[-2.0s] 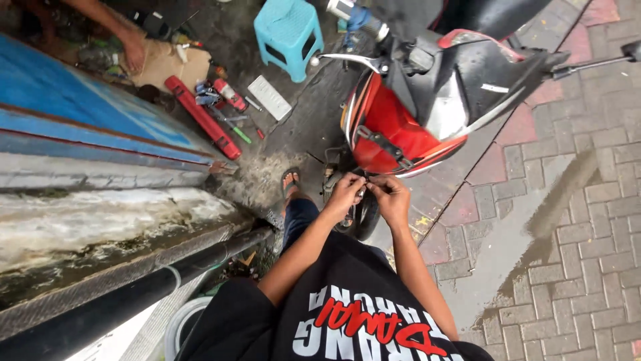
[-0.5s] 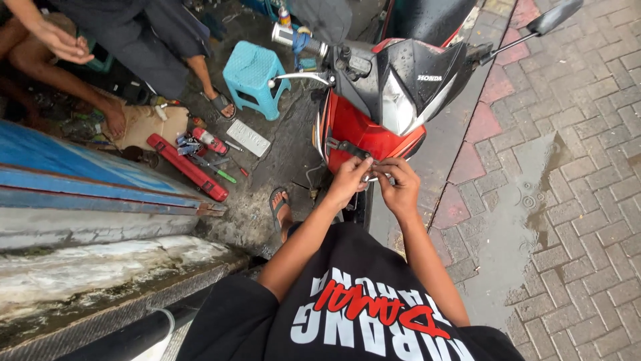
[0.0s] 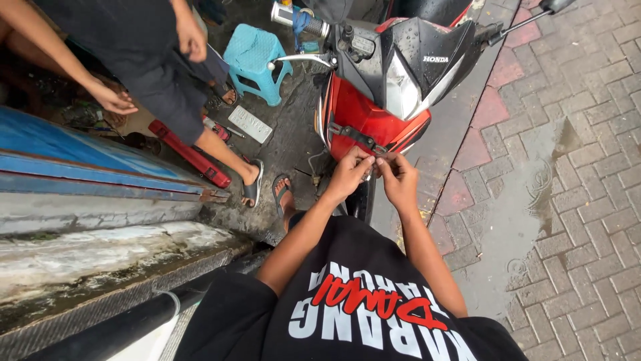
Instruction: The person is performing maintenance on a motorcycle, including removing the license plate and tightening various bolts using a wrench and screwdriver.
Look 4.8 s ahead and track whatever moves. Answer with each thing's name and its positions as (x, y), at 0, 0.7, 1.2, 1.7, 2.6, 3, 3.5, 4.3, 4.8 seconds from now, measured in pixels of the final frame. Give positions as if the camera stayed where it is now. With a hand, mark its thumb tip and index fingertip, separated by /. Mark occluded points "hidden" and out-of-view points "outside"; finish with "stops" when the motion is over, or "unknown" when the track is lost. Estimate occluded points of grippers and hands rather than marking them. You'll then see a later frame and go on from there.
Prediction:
small shiny metal cylinder: (367, 176) (374, 172) (397, 142) (398, 142) (350, 174) (346, 160) (344, 165) (316, 172) (247, 127)
small dark rubber seal: (377, 159) (388, 153) (413, 132) (417, 130) (357, 157) (356, 145) (354, 151) (318, 153) (251, 105)
left hand: (370, 158)/(370, 159) (383, 154)/(382, 156) (410, 127)/(410, 129) (412, 126)/(410, 129) (352, 153)/(353, 159) (350, 139)/(354, 141) (347, 145)/(347, 148) (311, 152)/(313, 155) (250, 109)/(250, 112)
right hand: (381, 160)/(378, 157) (390, 151)/(385, 171) (416, 132)/(408, 153) (419, 129)/(410, 151) (362, 157)/(358, 169) (358, 148)/(360, 152) (356, 154)/(363, 143) (321, 151)/(318, 149) (250, 97)/(258, 112)

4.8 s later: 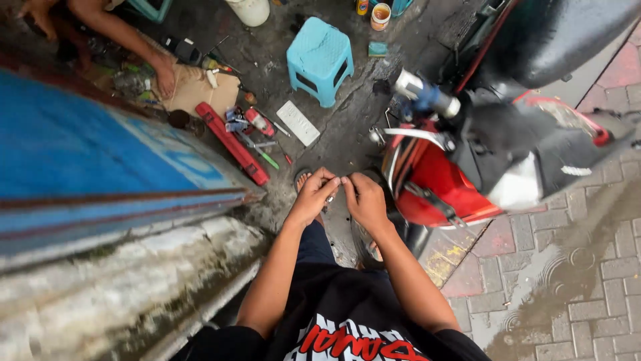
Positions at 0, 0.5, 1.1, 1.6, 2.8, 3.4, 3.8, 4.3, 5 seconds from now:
small shiny metal cylinder: (330, 199) (244, 73) (245, 77) (286, 115) (329, 199) (327, 191) (331, 176) (323, 170) (344, 186)
small dark rubber seal: (340, 179) (253, 54) (254, 63) (298, 95) (354, 188) (352, 182) (356, 166) (346, 155) (372, 181)
left hand: (336, 180)/(336, 183) (253, 52)/(253, 56) (254, 55)/(258, 58) (295, 92)/(302, 96) (352, 182)/(351, 188) (351, 179)/(349, 183) (354, 161)/(355, 167) (347, 149)/(344, 161) (370, 174)/(371, 180)
right hand: (344, 176)/(348, 191) (251, 52)/(250, 57) (251, 65)/(254, 71) (294, 94)/(297, 99) (360, 190)/(361, 190) (353, 183)/(356, 182) (356, 166)/(355, 177) (343, 155)/(344, 163) (372, 183)/(374, 187)

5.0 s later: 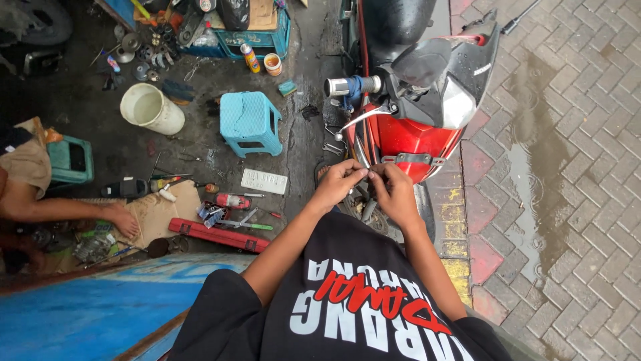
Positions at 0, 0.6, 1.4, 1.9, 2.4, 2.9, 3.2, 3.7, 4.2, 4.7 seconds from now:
small shiny metal cylinder: (351, 191) (347, 191) (329, 184) (350, 189) (367, 196) (358, 197) (349, 196) (343, 193) (332, 194) (340, 192)
small dark rubber seal: (368, 171) (366, 173) (346, 165) (368, 171) (386, 178) (377, 179) (368, 177) (361, 175) (350, 174) (357, 173)
left hand: (363, 168)/(366, 172) (360, 170)/(363, 173) (341, 161)/(344, 164) (362, 167)/(365, 175) (381, 177)/(384, 179) (373, 175)/(376, 183) (363, 174)/(365, 181) (357, 171)/(362, 173) (345, 174)/(346, 170) (353, 174)/(355, 170)
right hand: (369, 172)/(373, 174) (369, 177)/(368, 176) (346, 168)/(348, 168) (372, 170)/(372, 179) (389, 180)/(390, 183) (378, 185)/(382, 174) (367, 182)/(371, 173) (363, 178)/(363, 172) (351, 177)/(352, 171) (357, 176)/(362, 174)

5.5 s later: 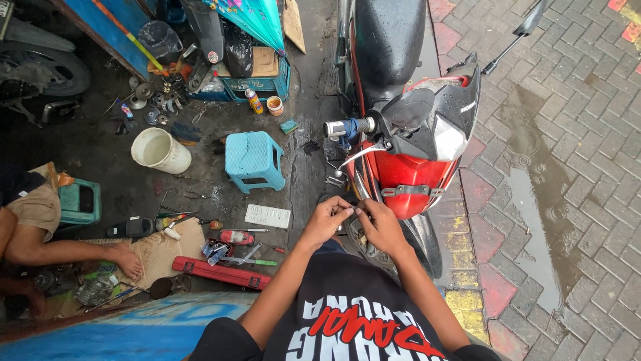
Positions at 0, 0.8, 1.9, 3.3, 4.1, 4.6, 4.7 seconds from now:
small dark rubber seal: (355, 209) (358, 209) (360, 208) (356, 209) (371, 200) (349, 206) (349, 206)
left hand: (350, 209)/(351, 206) (353, 209)/(355, 206) (356, 207)/(358, 207) (353, 205)/(355, 207) (335, 202)/(333, 201) (346, 199)/(344, 201) (346, 200)/(343, 201)
right hand: (357, 209)/(358, 212) (360, 214)/(361, 207) (361, 210)/(364, 209) (357, 212)/(360, 207) (372, 206)/(372, 194) (349, 213)/(350, 204) (347, 216)/(349, 206)

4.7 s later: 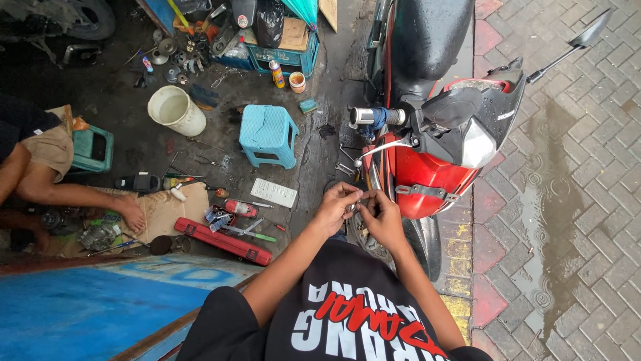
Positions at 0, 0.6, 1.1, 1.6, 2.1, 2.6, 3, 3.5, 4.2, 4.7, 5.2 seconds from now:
small shiny metal cylinder: (351, 208) (348, 206) (348, 207) (353, 205) (352, 206) (350, 206) (352, 207) (352, 208) (352, 210) (354, 211) (363, 213)
small dark rubber seal: (363, 198) (365, 193) (363, 196) (370, 194) (367, 195) (366, 195) (368, 197) (367, 196) (370, 196) (372, 197) (380, 199)
left hand: (360, 191)/(357, 192) (360, 191)/(361, 186) (361, 193)/(362, 188) (365, 191)/(366, 187) (364, 191)/(365, 188) (362, 191)/(363, 188) (365, 193)/(366, 189) (366, 192)/(369, 187) (367, 195)/(370, 188) (367, 197)/(370, 189) (375, 197)/(376, 192)
right hand: (359, 207)/(363, 198) (370, 196)/(368, 193) (365, 202)/(370, 196) (371, 201)/(374, 196) (370, 198)/(373, 199) (366, 201)/(369, 199) (368, 205)/(370, 202) (366, 202)/(369, 206) (370, 199)/(371, 210) (374, 201)/(374, 206) (385, 202)/(380, 208)

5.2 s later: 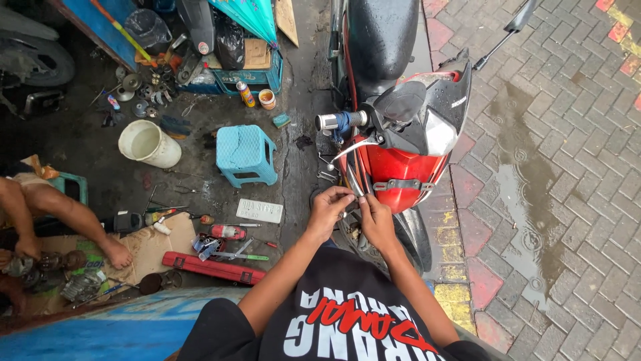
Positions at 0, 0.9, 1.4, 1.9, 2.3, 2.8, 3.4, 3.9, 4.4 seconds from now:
small shiny metal cylinder: (344, 214) (342, 215) (342, 219) (342, 222) (340, 222) (334, 220) (328, 222) (331, 220) (337, 217)
small dark rubber seal: (358, 198) (356, 198) (357, 200) (357, 203) (355, 204) (349, 201) (342, 202) (348, 202) (354, 199)
left hand: (352, 197)/(353, 192) (351, 197)/(356, 194) (353, 202)/(353, 196) (353, 206)/(352, 200) (351, 206)/(351, 201) (345, 204)/(344, 197) (339, 203)/(339, 196) (345, 201)/(344, 194) (350, 202)/(349, 195)
right hand: (362, 199)/(359, 207) (357, 198)/(359, 213) (361, 199)/(360, 210) (360, 202)/(361, 214) (359, 202)/(358, 212) (352, 198)/(352, 216) (347, 197)/(348, 216) (350, 202)/(351, 209) (358, 197)/(354, 211)

